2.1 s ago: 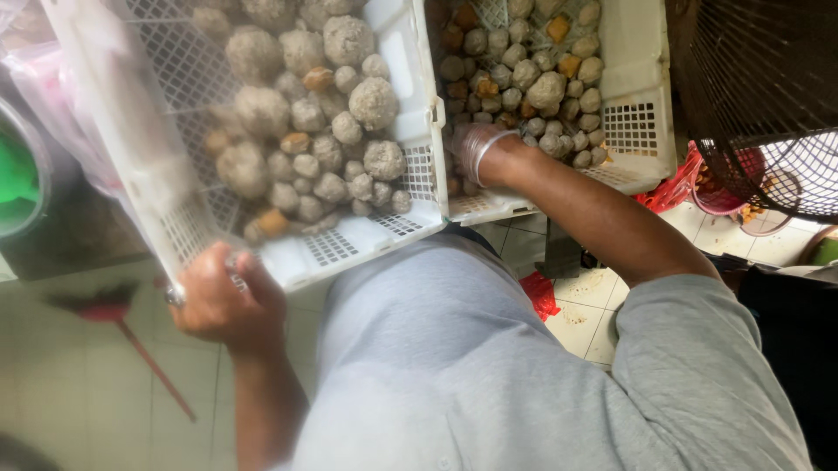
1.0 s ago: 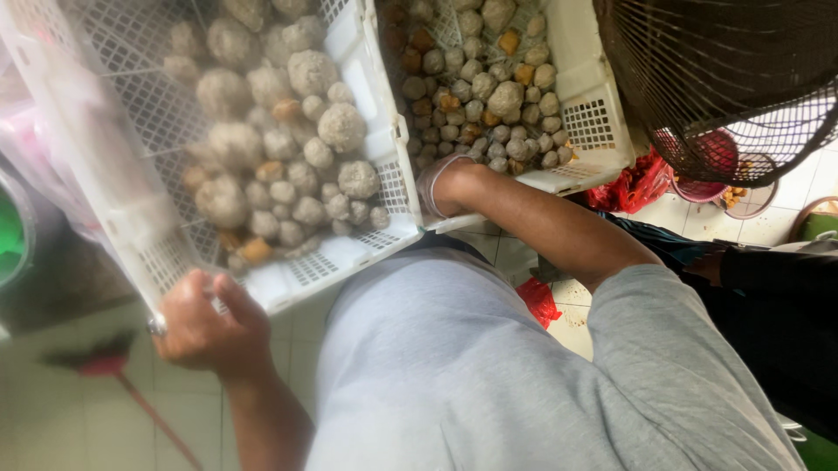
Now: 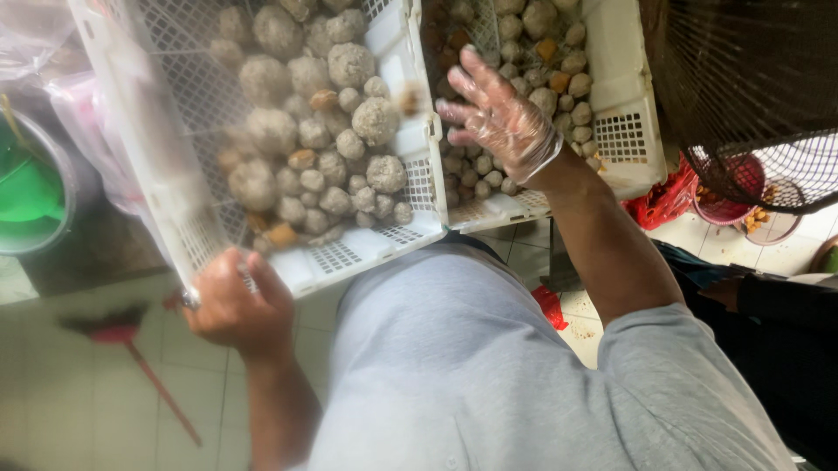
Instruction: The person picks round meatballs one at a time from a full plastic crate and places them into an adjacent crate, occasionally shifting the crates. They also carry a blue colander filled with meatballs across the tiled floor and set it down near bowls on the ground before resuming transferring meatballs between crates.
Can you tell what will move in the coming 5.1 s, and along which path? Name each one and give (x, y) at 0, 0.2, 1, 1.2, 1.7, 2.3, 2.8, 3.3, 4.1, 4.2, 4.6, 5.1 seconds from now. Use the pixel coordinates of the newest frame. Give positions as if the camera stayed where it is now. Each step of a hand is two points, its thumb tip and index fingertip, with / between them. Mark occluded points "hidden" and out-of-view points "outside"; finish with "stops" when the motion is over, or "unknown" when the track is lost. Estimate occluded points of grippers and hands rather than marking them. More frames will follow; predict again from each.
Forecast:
orange-brown fried tofu piece: (409, 101) (195, 29) stops
golden stuffed tofu piece: hidden hidden (493, 139) (509, 99) (284, 90) stops
brown stuffed tofu wedge: hidden hidden hidden hidden hidden outside (229, 92) stops
pale stuffed tofu piece: hidden hidden hidden hidden hidden hidden hidden hidden (346, 4) (214, 178) stops
right hand: (479, 111)/(483, 52) (499, 101)/(494, 86) (490, 151)/(494, 129) (487, 101)/(494, 94) outside outside outside outside outside outside outside (462, 38)/(463, 12)

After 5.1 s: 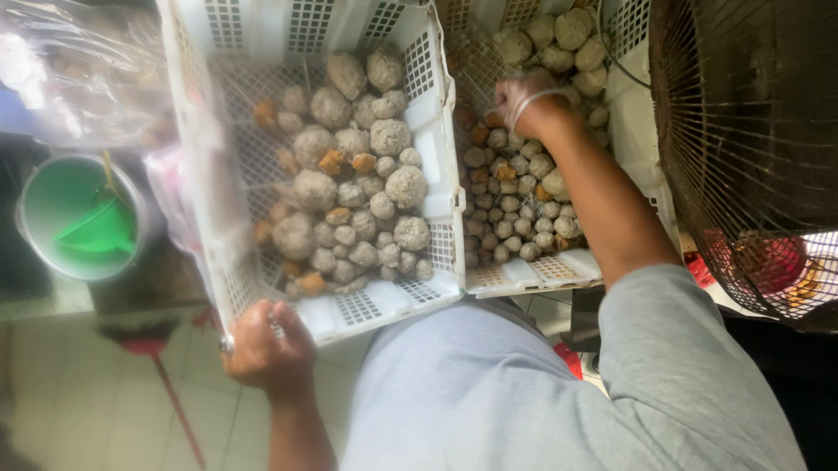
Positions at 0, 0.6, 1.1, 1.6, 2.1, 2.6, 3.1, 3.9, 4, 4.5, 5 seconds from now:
browned stuffed tofu piece: hidden (533, 206) (532, 171) (270, 135) stops
oblong stuffed tofu piece: hidden hidden hidden hidden hidden hidden hidden (444, 159) (364, 155) (271, 157) (271, 157)
left hand: (276, 302)/(268, 304) (279, 302)/(272, 303) (281, 301)/(271, 300) (277, 301)/(267, 301) (274, 303)/(269, 305) (274, 302)/(268, 303) (272, 303)/(265, 305) (287, 304)/(274, 300) (265, 314)/(252, 306) (252, 294)/(232, 279) (242, 298)/(225, 286)
right hand: (494, 117)/(496, 94) (526, 219)/(531, 192) (533, 183)/(537, 147) (483, 181)/(480, 164) (549, 129)/(548, 115) (471, 127)/(461, 104) (464, 166)/(462, 149) (491, 184)/(490, 140) (446, 191)/(453, 138) (518, 226)/(526, 206) (577, 230)/(595, 190)

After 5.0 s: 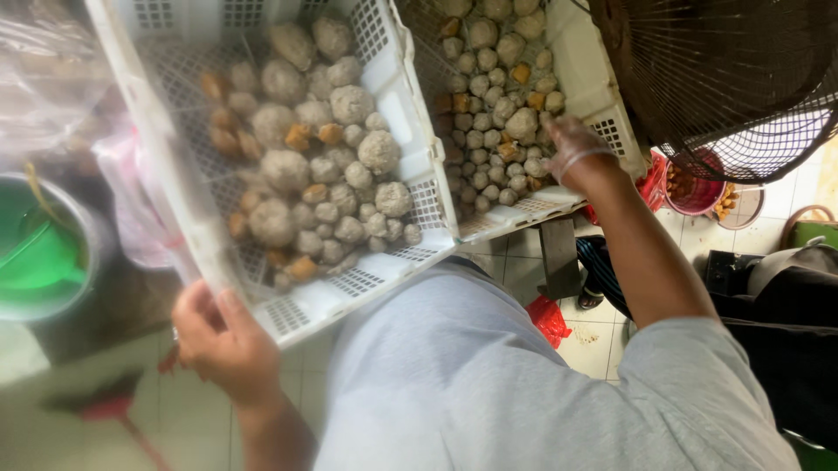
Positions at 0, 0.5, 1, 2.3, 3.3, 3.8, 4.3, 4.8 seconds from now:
left hand: (227, 291)/(205, 283) (214, 299)/(202, 298) (213, 292)/(202, 295) (220, 286)/(210, 288) (219, 287)/(205, 283) (215, 294)/(196, 293) (378, 270)/(356, 254) (380, 267)/(356, 251)
right hand: (542, 166)/(549, 127) (471, 124)/(478, 97) (478, 126)/(461, 104) (468, 127)/(466, 106) (464, 101)/(470, 72) (461, 81)/(462, 60) (538, 191)/(523, 178) (488, 126)/(493, 90)

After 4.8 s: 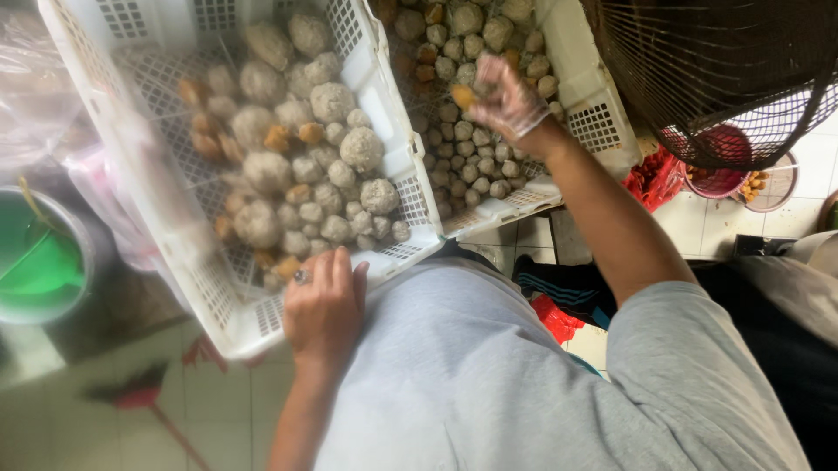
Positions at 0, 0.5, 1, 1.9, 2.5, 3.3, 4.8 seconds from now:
right hand: (476, 114)/(481, 76) (444, 154)/(437, 150) (433, 117)/(431, 113) (438, 188)/(437, 176) (431, 115)/(432, 106) (435, 147)/(435, 143) (449, 188)/(447, 171)

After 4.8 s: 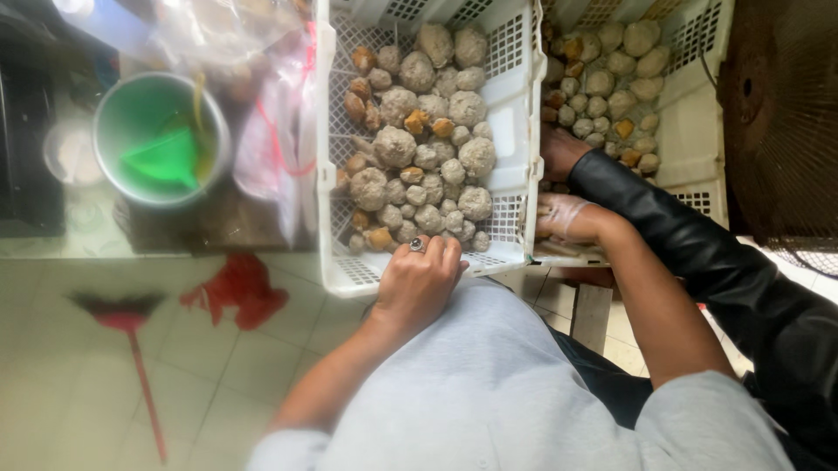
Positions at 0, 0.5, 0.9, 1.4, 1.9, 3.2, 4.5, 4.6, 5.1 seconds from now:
left hand: (464, 265)/(444, 247) (463, 264)/(449, 241) (461, 263)/(444, 246) (451, 254)/(431, 234) (449, 248)/(425, 235) (325, 239)/(297, 229) (330, 237)/(304, 227) (340, 237)/(315, 227) (382, 256)/(370, 239)
right hand: (530, 227)/(529, 212) (529, 211)/(527, 195) (571, 144)/(581, 123) (557, 127)/(565, 110) (510, 65)/(517, 46) (595, 34)/(630, 19) (557, 127)/(564, 117) (551, 156)/(557, 146) (549, 213)/(563, 176)

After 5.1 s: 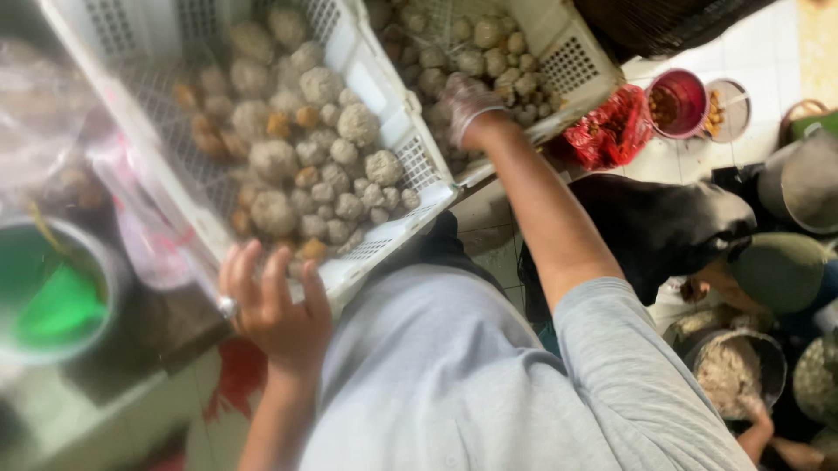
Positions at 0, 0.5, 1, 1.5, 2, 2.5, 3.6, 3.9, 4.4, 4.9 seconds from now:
left hand: (305, 262)/(284, 254) (310, 272)/(290, 263) (303, 260)/(269, 250) (283, 250)/(215, 245) (261, 253)/(198, 256) (262, 259)/(201, 258) (278, 256)/(241, 252) (285, 254)/(247, 248) (304, 247)/(258, 236) (285, 240)/(245, 237)
right hand: (449, 136)/(442, 97) (439, 149)/(450, 146) (434, 153)/(441, 157) (452, 101)/(448, 68) (438, 53)/(439, 14) (474, 126)/(436, 123) (540, 79)/(538, 71) (537, 69)/(542, 65) (536, 63)/(542, 65) (525, 60)/(531, 64)

